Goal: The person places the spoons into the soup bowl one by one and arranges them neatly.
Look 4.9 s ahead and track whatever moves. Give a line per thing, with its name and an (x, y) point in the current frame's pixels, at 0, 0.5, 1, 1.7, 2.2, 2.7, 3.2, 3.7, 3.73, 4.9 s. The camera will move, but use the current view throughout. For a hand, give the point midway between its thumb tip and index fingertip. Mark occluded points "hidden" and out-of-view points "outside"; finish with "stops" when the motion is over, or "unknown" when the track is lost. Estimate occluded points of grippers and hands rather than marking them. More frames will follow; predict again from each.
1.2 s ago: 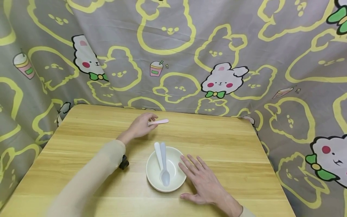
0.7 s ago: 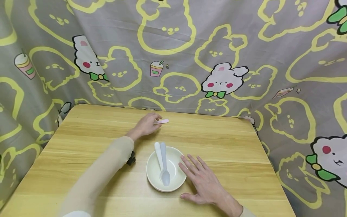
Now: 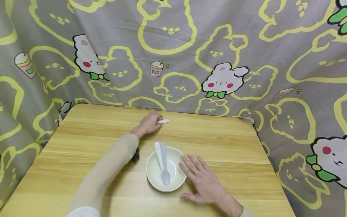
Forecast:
pink plastic spoon: (156, 122) (156, 123) (156, 122) (153, 124) (151, 125) (150, 125) (147, 123) (143, 126) (143, 126) (141, 131)
left hand: (162, 121) (162, 121) (161, 122) (158, 124) (156, 125) (155, 124) (151, 121) (148, 120) (147, 120) (142, 124)

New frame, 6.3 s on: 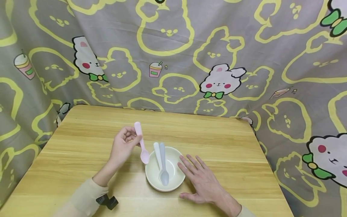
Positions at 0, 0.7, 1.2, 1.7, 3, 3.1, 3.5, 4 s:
pink plastic spoon: (142, 143) (146, 149) (148, 153) (149, 155) (154, 160) stops
left hand: (139, 136) (142, 143) (144, 148) (145, 150) (150, 154) stops

